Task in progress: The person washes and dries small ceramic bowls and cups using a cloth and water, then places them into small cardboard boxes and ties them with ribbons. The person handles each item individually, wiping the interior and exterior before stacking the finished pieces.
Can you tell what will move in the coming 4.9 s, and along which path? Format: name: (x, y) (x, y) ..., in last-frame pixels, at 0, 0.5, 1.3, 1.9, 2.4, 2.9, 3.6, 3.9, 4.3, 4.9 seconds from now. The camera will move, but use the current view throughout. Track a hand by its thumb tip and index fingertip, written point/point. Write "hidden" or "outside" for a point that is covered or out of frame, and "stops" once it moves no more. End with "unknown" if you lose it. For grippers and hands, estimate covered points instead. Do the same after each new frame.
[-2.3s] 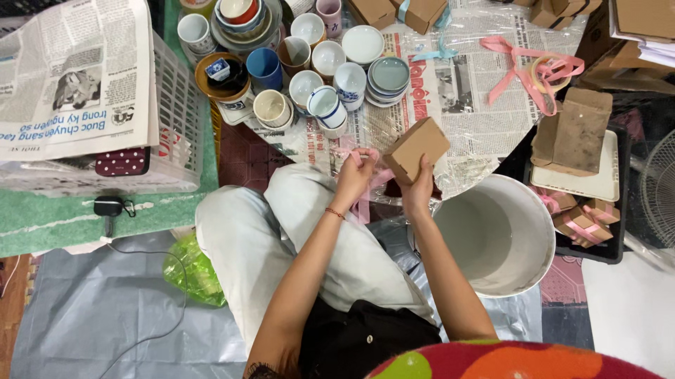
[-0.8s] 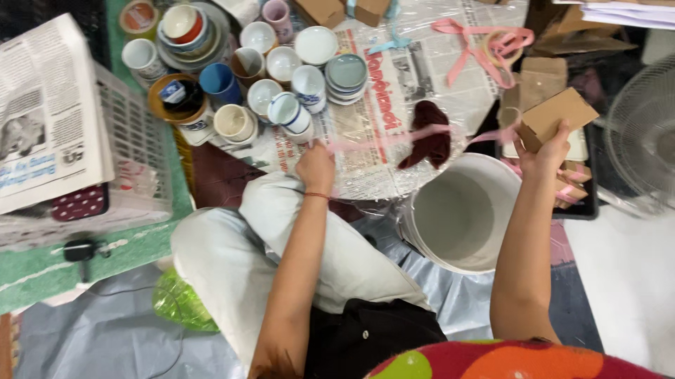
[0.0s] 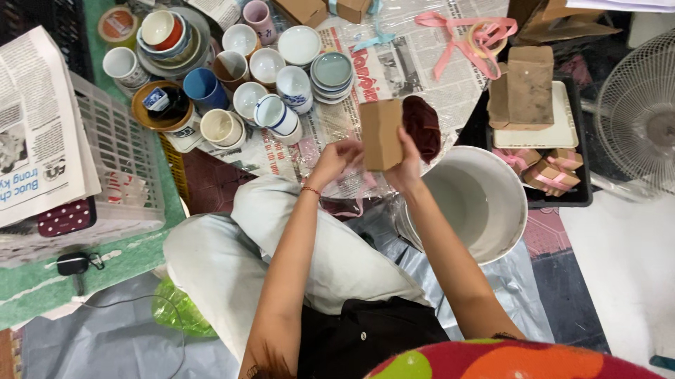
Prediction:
small brown cardboard box: (382, 135) (363, 145) (360, 155) stops
pink ribbon: (364, 181) (364, 188) (371, 172) (390, 157) (378, 155) (381, 139) (388, 93) (395, 82) (399, 73) (403, 39)
left hand: (356, 151)/(362, 147) (345, 140)/(352, 141) (336, 148)/(331, 151) (331, 148)/(331, 152) (333, 142)/(337, 152) (340, 119)/(340, 120) (364, 69)/(387, 61) (365, 53)/(383, 40) (375, 52)/(395, 35) (382, 36)/outside
right hand: (403, 129)/(379, 125) (393, 136)/(372, 138) (381, 130)/(385, 133) (418, 129)/(422, 128) (396, 106)/(402, 119) (404, 103)/(399, 97) (420, 66)/(402, 41) (420, 84)/(391, 31) (421, 66)/(406, 31) (418, 21)/(408, 6)

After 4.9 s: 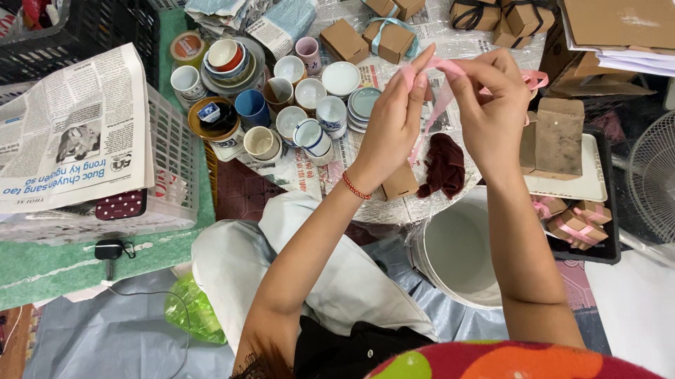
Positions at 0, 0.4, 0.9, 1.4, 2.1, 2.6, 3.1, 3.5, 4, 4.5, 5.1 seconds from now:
pink ribbon: (439, 84) (446, 83) (443, 74) (443, 83) (446, 65) (450, 67) (440, 96) (389, 161) (382, 160) (386, 168) (391, 167)
left hand: (421, 80)/(430, 47) (421, 73)/(432, 43) (424, 67)/(437, 39) (426, 62)/(440, 27) (429, 55)/(442, 40) (458, 90)/(468, 41) (458, 94)/(463, 47) (370, 173)/(349, 176) (372, 199)/(349, 188) (400, 229)/(399, 227) (415, 223)/(418, 234)
right hand: (453, 71)/(445, 59) (456, 61)/(462, 62) (437, 84)/(454, 46) (463, 58)/(475, 62) (454, 56)/(457, 62) (446, 74)/(452, 57) (441, 120)/(426, 115) (414, 137)/(418, 126) (405, 132)/(408, 124) (389, 132)/(394, 129) (391, 128)/(392, 126)

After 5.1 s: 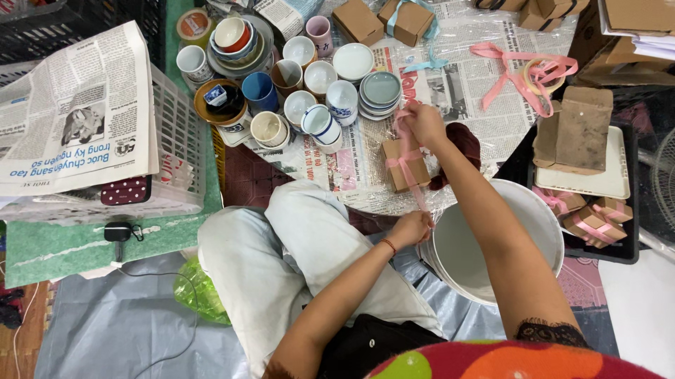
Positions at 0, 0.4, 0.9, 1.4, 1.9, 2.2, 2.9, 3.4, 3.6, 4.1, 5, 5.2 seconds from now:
pink ribbon: (404, 159) (409, 168) (414, 167) (414, 170) (420, 169) (419, 168) (422, 165) (409, 166) (406, 166) (400, 171) stops
left hand: (427, 217)/(429, 229) (428, 221)/(427, 236) (423, 230)/(406, 200) (398, 203)/(391, 192) (377, 198)/(371, 177) (424, 200)/(424, 190) (435, 193)/(431, 192) (407, 203)/(413, 207) (402, 204)/(408, 210) (398, 203)/(402, 208) (405, 204)/(411, 208) (404, 206)/(404, 207)
right hand: (406, 118)/(407, 115) (408, 91)/(406, 96) (411, 140)/(402, 124) (449, 172)/(444, 151) (439, 170)/(443, 163) (434, 173)/(435, 163) (433, 155)/(433, 148) (403, 141)/(402, 136) (396, 141)/(398, 138) (381, 148)/(377, 144) (389, 138)/(385, 136) (386, 134)/(383, 131)

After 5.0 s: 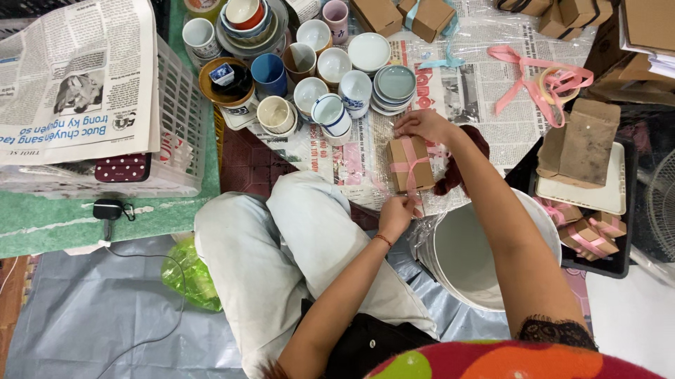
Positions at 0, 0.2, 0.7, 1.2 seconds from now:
left hand: (414, 199)/(418, 204) (413, 201)/(412, 202) (413, 203)/(408, 197) (405, 190)/(394, 172)

